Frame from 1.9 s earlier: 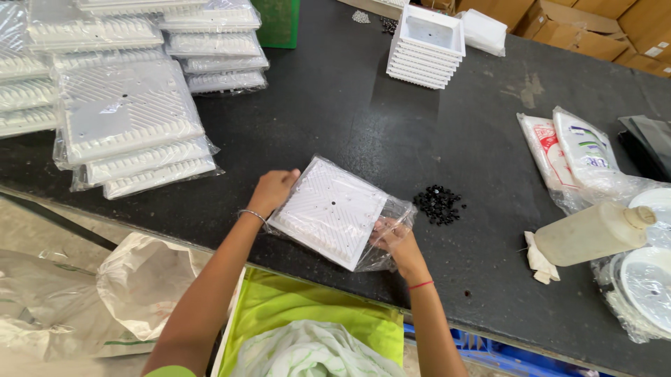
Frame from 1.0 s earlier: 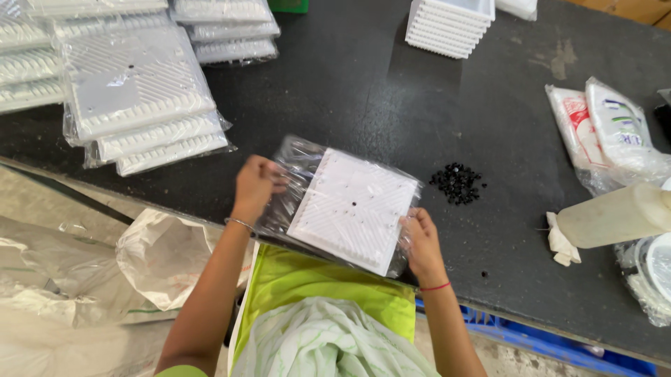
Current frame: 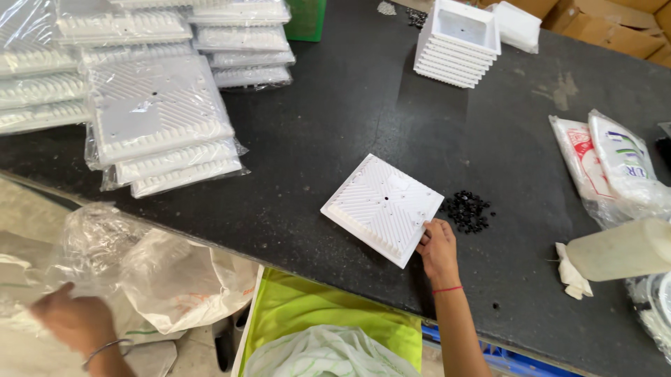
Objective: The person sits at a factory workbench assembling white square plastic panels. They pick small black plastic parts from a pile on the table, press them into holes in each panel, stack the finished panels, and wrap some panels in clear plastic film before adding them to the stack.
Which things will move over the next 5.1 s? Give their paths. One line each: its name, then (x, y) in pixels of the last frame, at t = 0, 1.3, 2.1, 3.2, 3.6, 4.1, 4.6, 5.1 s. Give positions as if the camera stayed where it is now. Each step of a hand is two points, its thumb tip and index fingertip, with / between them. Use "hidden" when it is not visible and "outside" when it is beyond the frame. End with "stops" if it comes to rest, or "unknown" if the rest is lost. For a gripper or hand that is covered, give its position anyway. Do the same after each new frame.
white square plastic panel: (384, 205) (382, 204) (309, 181) (310, 178) (324, 190) (362, 213) (385, 236) (388, 237)
white square plastic panel: hidden hidden (308, 190) (293, 185) stops
left hand: (82, 297)/(77, 282) (200, 284)/(218, 278) (265, 194)/(263, 184) (277, 189)/(263, 178) (297, 195)/(277, 182) (330, 224)/(320, 210) (343, 248)/(340, 228) (347, 249)/(339, 220)
right hand: (429, 223)/(428, 221) (426, 223)/(425, 219) (355, 179)/(349, 178) (446, 265)/(625, 244) (422, 285)/(531, 240) (457, 274)/(460, 252) (451, 267)/(449, 257) (458, 232)/(466, 232)

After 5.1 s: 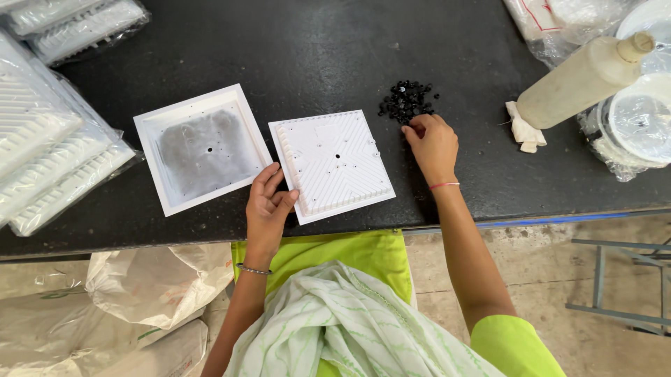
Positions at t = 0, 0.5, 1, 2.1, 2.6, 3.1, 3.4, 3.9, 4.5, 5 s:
white square plastic panel: (333, 163) (326, 163) (316, 167) (317, 168) (315, 159) (320, 162) (327, 166) (337, 156) (366, 135) (369, 131)
small black plastic plug: hidden (372, 134) (334, 155) (336, 155) (338, 156) (339, 156) (340, 157) (355, 148) (365, 125) (369, 126)
left hand: (295, 192)/(277, 166) (299, 193)/(280, 164) (301, 193)/(280, 165) (301, 193)/(279, 163) (303, 192)/(277, 159) (303, 190)/(275, 157) (307, 188)/(300, 168) (316, 175)/(319, 162) (322, 182)/(337, 170) (328, 180)/(339, 156)
right hand: (406, 129)/(414, 126) (379, 134)/(380, 126) (344, 158)/(339, 149) (343, 158)/(311, 109) (344, 159)/(315, 108) (343, 156)/(328, 92) (373, 154)/(388, 113) (445, 172)/(439, 161) (472, 154)/(423, 137) (418, 165)/(408, 144)

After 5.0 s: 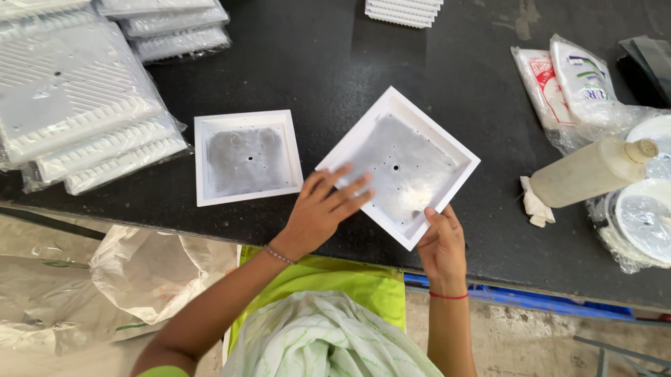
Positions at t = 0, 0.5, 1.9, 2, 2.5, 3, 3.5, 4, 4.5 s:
white square plastic panel: (397, 168) (398, 124) (408, 71) stops
white square plastic panel: (248, 157) (248, 157) (248, 157) (248, 157) (248, 157) (335, 158) (313, 173) (324, 198) (327, 195)
small black plastic plug: (395, 168) (395, 127) (410, 63) (410, 63) (410, 63) hidden hidden hidden hidden
left hand: (348, 207)/(363, 187) (265, 193)/(229, 171) (309, 203)/(307, 184) (277, 188)/(274, 170) (239, 179)/(231, 165) (243, 182)/(233, 168) (253, 185)/(271, 172) (284, 202)/(285, 187) (283, 198)/(286, 185)
right hand: (431, 213)/(426, 193) (412, 141)/(408, 134) (393, 220)/(387, 215) (397, 217)/(390, 211) (352, 215)/(359, 195) (335, 199)/(332, 189) (366, 176)/(361, 161) (402, 183)/(401, 174) (409, 167)/(409, 163)

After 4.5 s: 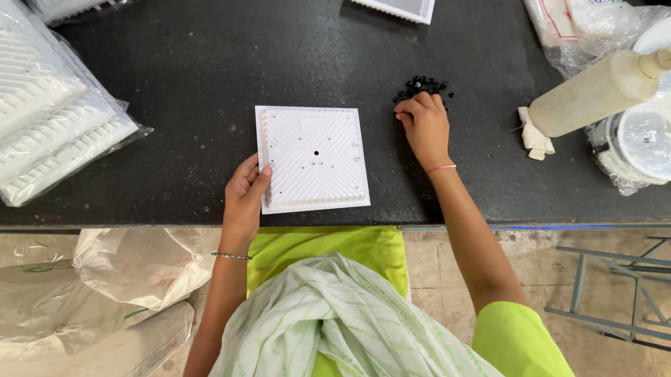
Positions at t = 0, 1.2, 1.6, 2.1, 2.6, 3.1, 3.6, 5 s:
white square plastic panel: (313, 157) (316, 153) (317, 153) (318, 153) (318, 154) (317, 155) (334, 147) outside
small black plastic plug: hidden (319, 149) (318, 150) (317, 150) (322, 150) (327, 154) (334, 159) outside
right hand: (400, 114)/(399, 110) (323, 154)/(319, 145) (323, 155)/(319, 147) (325, 144)/(316, 115) (325, 153)/(294, 102) (322, 154)/(294, 99) (357, 106)/(343, 91) outside

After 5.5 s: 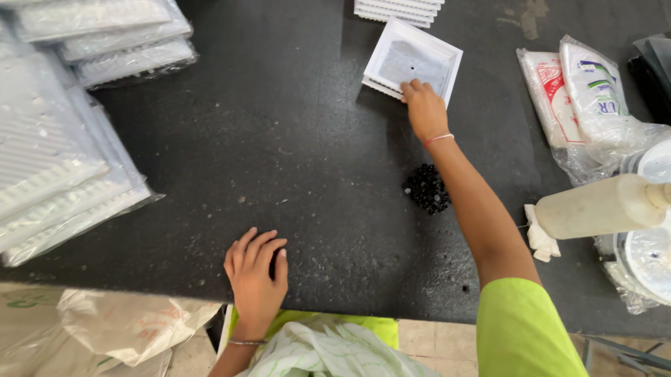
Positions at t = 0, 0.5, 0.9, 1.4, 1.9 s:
white square plastic panel: (409, 75) (413, 64) (422, 70) outside outside
white square plastic panel: (413, 65) (415, 61) (422, 72) outside outside
small black plastic plug: (412, 68) (414, 63) (420, 73) outside outside
left hand: (284, 249)/(283, 238) (367, 68)/(360, 52) (389, 63)/(385, 56) outside outside
right hand: (405, 96)/(403, 87) (449, 87)/(458, 80) (453, 104)/(458, 100) outside outside

